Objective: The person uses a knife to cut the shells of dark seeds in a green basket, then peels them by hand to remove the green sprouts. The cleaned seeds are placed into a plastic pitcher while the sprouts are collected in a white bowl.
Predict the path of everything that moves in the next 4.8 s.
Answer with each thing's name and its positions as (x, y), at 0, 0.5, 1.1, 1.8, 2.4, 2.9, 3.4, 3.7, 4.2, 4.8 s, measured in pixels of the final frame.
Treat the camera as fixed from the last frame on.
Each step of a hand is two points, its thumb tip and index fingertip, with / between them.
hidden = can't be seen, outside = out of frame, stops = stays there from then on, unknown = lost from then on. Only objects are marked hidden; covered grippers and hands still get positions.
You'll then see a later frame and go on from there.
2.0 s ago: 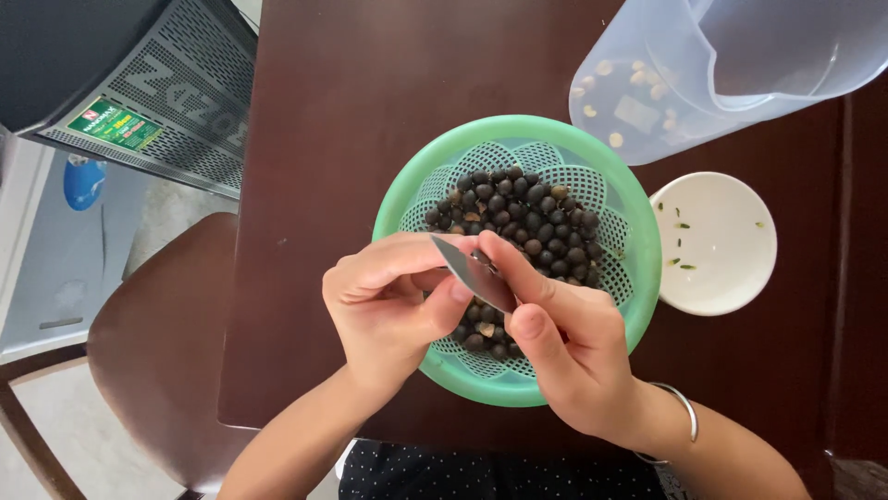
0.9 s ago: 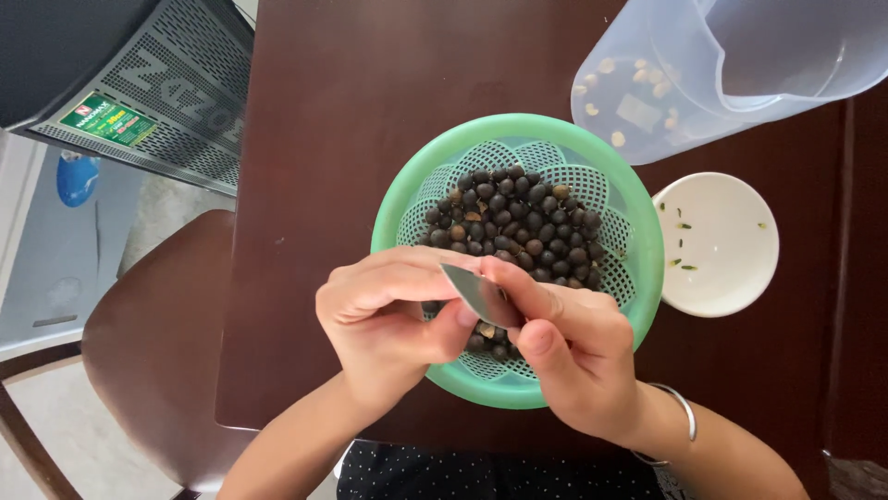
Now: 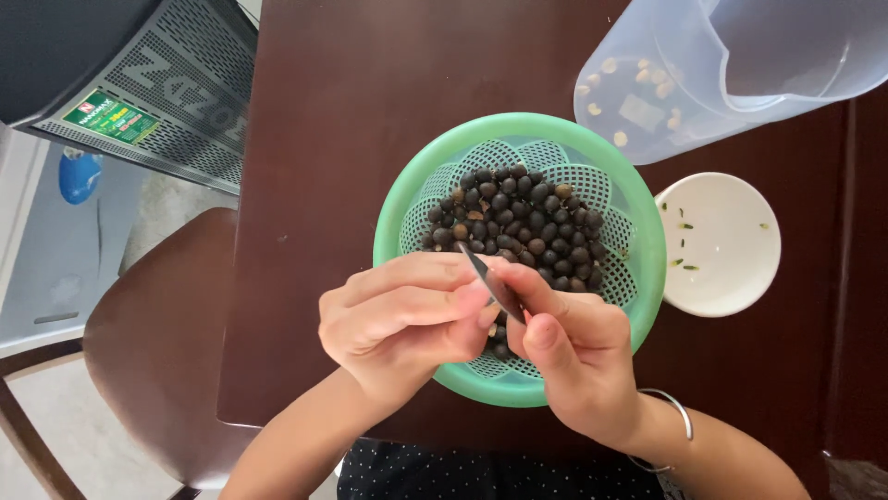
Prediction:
knife with orange handle: (518, 311) (506, 314) (505, 280) (515, 278) (514, 313) (508, 320) (507, 324) (507, 321) (508, 296) (509, 318)
dark lotus seed with pale kernel: hidden (479, 280) (471, 270) (461, 260) (465, 263) (469, 278) (471, 283) (470, 282) (467, 263) (465, 240)
left hand: (491, 302)/(478, 286) (492, 306)/(474, 255) (467, 269)/(458, 253) (452, 279)/(450, 241) (456, 289)/(453, 246) (466, 306)/(455, 268) (470, 309)/(453, 266) (464, 304)/(452, 274) (459, 288)/(439, 264) (459, 260)/(459, 215)
right hand: (538, 325)/(502, 264) (508, 330)/(500, 253) (517, 292)/(499, 229) (545, 284)/(492, 226) (529, 320)/(493, 240) (522, 325)/(497, 252) (521, 333)/(491, 252) (519, 330)/(489, 259) (526, 311)/(495, 240) (530, 321)/(501, 243)

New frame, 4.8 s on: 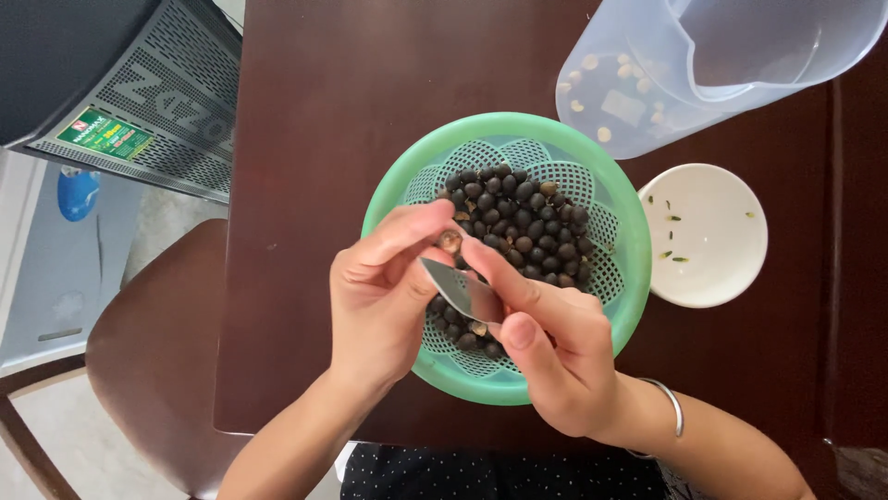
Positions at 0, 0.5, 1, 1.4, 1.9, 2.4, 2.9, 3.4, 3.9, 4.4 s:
knife with orange handle: (495, 318) (499, 300) (492, 299) (500, 287) (498, 287) (495, 280) (495, 273) (496, 264) (501, 255) (506, 255)
dark lotus seed with pale kernel: (450, 242) (453, 259) (455, 248) (457, 240) (454, 237) (452, 233) (450, 229) (453, 220) (448, 226) (443, 232)
left hand: (445, 262)/(443, 217) (449, 281)/(443, 244) (444, 296)/(438, 259) (446, 277)/(438, 249) (441, 278)/(375, 202) (455, 275)/(380, 213) (440, 253)/(373, 203) (439, 249)/(392, 181) (439, 246)/(396, 187) (423, 238)/(393, 187)
right hand: (516, 320)/(486, 243) (499, 314)/(483, 235) (493, 308)/(481, 244) (501, 293)/(482, 232) (499, 296)/(473, 233) (502, 285)/(474, 232) (501, 272)/(476, 223) (497, 269)/(483, 211) (500, 256)/(488, 199) (519, 257)/(498, 206)

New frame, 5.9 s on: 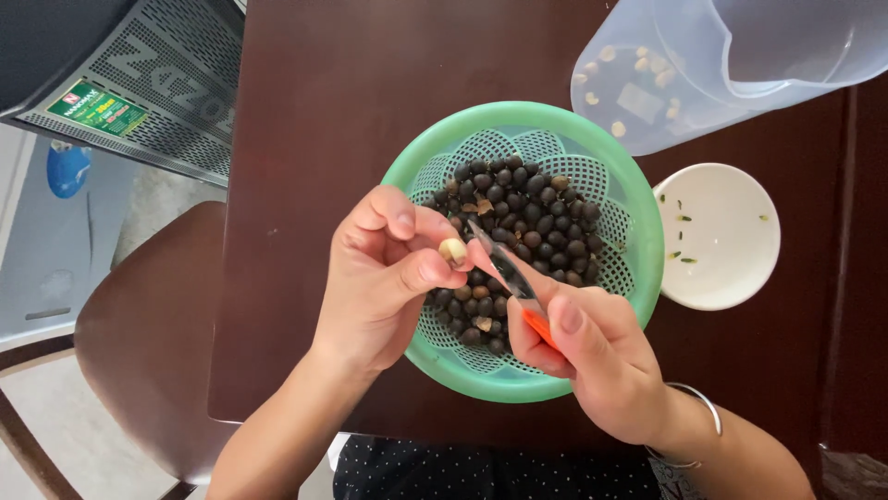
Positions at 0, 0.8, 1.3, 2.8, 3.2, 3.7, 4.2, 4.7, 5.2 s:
knife with orange handle: (524, 297) (507, 313) (512, 309) (512, 302) (532, 297) (543, 293) (574, 281) (530, 293) (515, 296)
dark lotus seed with pale kernel: (452, 253) (478, 283) (487, 281) (495, 275) (502, 268) (519, 252) (554, 236) (505, 258) (479, 269)
left hand: (437, 258)/(406, 234) (466, 309)/(418, 294) (478, 300)/(399, 275) (482, 300)/(405, 215) (466, 289)/(420, 255) (481, 390)/(504, 395) (527, 472)/(554, 479) (504, 280)/(473, 247) (490, 269)/(461, 240)
right hand: (562, 304)/(486, 252) (543, 332)/(488, 257) (543, 329)/(503, 257) (538, 320)/(508, 246) (562, 300)/(495, 252) (576, 284)/(509, 233) (613, 270)/(572, 336) (561, 291)/(508, 228) (546, 304)/(498, 241)

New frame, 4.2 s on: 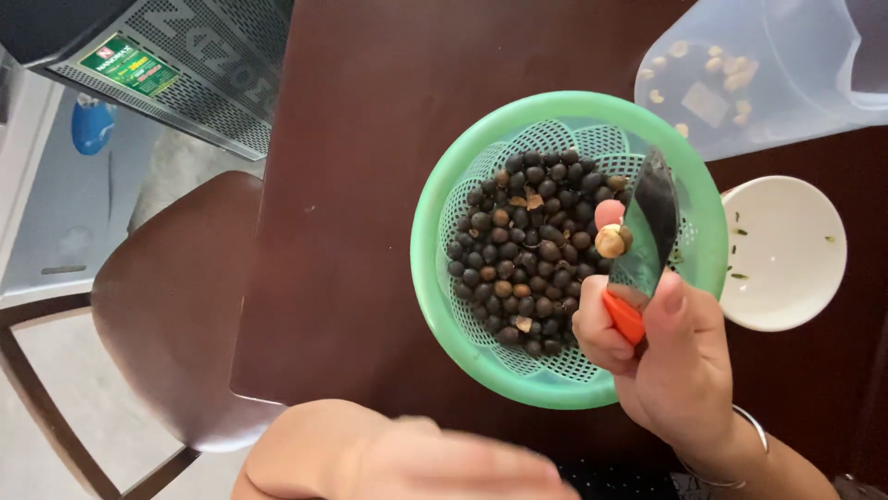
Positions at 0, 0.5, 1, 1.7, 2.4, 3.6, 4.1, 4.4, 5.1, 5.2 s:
knife with orange handle: (630, 289) (580, 296) (565, 298) (634, 291) (712, 229) (856, 245) outside outside outside outside
dark lotus seed with pale kernel: (612, 240) (564, 258) (543, 268) (554, 254) (571, 268) (666, 248) (717, 203) (768, 189) (815, 49) (820, 21)
pale seed kernel half: hidden hidden hidden (571, 251) (598, 260) hidden (730, 216) (785, 202) outside outside
small green sprout: hidden hidden (557, 262) (560, 251) (588, 269) (717, 253) hidden hidden hidden hidden
left hand: (594, 484)/(637, 498) (566, 281)/(546, 243) (553, 268)/(528, 235) (542, 270)/(540, 231) (557, 277)/(567, 255) (654, 256)/(662, 239) (704, 202)/(708, 205) (753, 187)/(757, 191) (796, 70)/(794, 49) (803, 43)/outside
right hand: (678, 281)/(620, 345) (618, 298)/(560, 228) (602, 310)/(548, 240) (651, 311)/(594, 242) (615, 265)/(695, 131) (724, 263)/outside (832, 243)/outside (849, 224)/outside outside (876, 27)/outside

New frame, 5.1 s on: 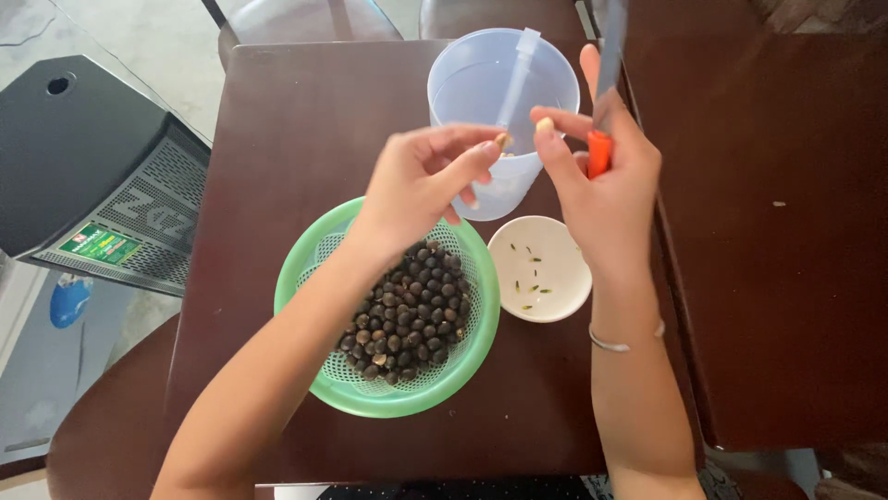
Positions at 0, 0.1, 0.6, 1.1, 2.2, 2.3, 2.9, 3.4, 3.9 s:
knife with orange handle: (602, 125) (579, 129) (612, 117) (504, 230) (478, 265) (480, 263) (451, 311) (421, 329) (418, 334)
dark unshelled lotus seed: hidden hidden hidden hidden hidden hidden (412, 285) (417, 302) (401, 303)
left hand: (489, 153)/(499, 141) (488, 139)/(491, 113) (392, 230)/(407, 221) (395, 311)/(419, 286) (414, 317)/(421, 311) (421, 310)/(422, 295) (399, 295)/(416, 279) (406, 315)/(421, 294) (389, 308)/(396, 281)
right hand: (540, 130)/(587, 56) (533, 124)/(582, 51) (580, 132)/(595, 62) (511, 220)/(482, 185) (487, 252)/(456, 230) (487, 249)/(455, 228) (460, 316)/(442, 265) (429, 342)/(424, 284) (428, 350)/(421, 295)

